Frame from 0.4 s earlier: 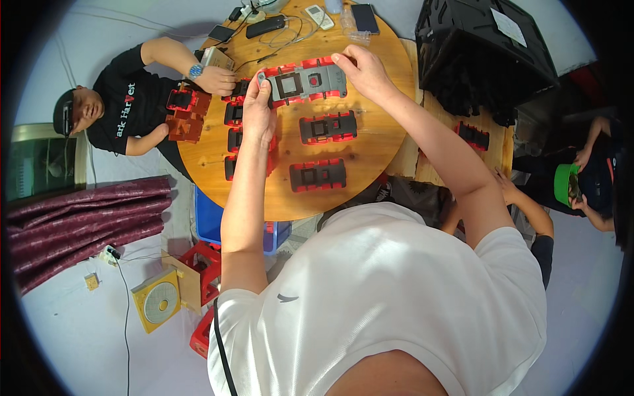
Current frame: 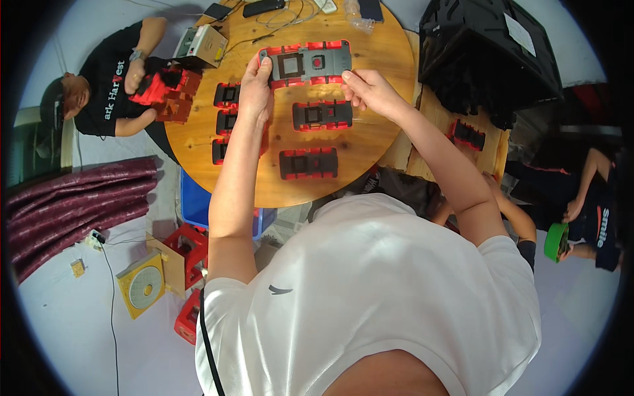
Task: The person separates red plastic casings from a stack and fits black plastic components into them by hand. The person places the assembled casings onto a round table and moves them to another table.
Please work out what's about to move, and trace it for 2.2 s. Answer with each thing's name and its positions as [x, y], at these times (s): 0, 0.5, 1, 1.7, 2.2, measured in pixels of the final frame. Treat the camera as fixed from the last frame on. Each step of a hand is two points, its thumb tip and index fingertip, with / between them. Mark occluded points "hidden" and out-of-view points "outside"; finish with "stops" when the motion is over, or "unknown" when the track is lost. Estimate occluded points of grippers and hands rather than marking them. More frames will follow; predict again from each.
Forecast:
red and black plastic casing: [305, 64] [335, 70] [323, 78] [334, 121] [222, 263]
red and black plastic casing: [322, 115] [322, 115] [322, 115] [324, 165] [238, 297]
red and black plastic casing: [308, 163] [308, 163] [311, 158] [315, 176] [251, 297]
left hand: [266, 57]/[273, 50] [272, 125]/[260, 124] [308, 154]/[301, 158] [312, 177]/[295, 175] [251, 293]/[246, 295]
right hand: [344, 71]/[346, 89] [355, 75]/[358, 90] [328, 81]/[326, 60] [345, 138]/[338, 108] [237, 266]/[217, 253]

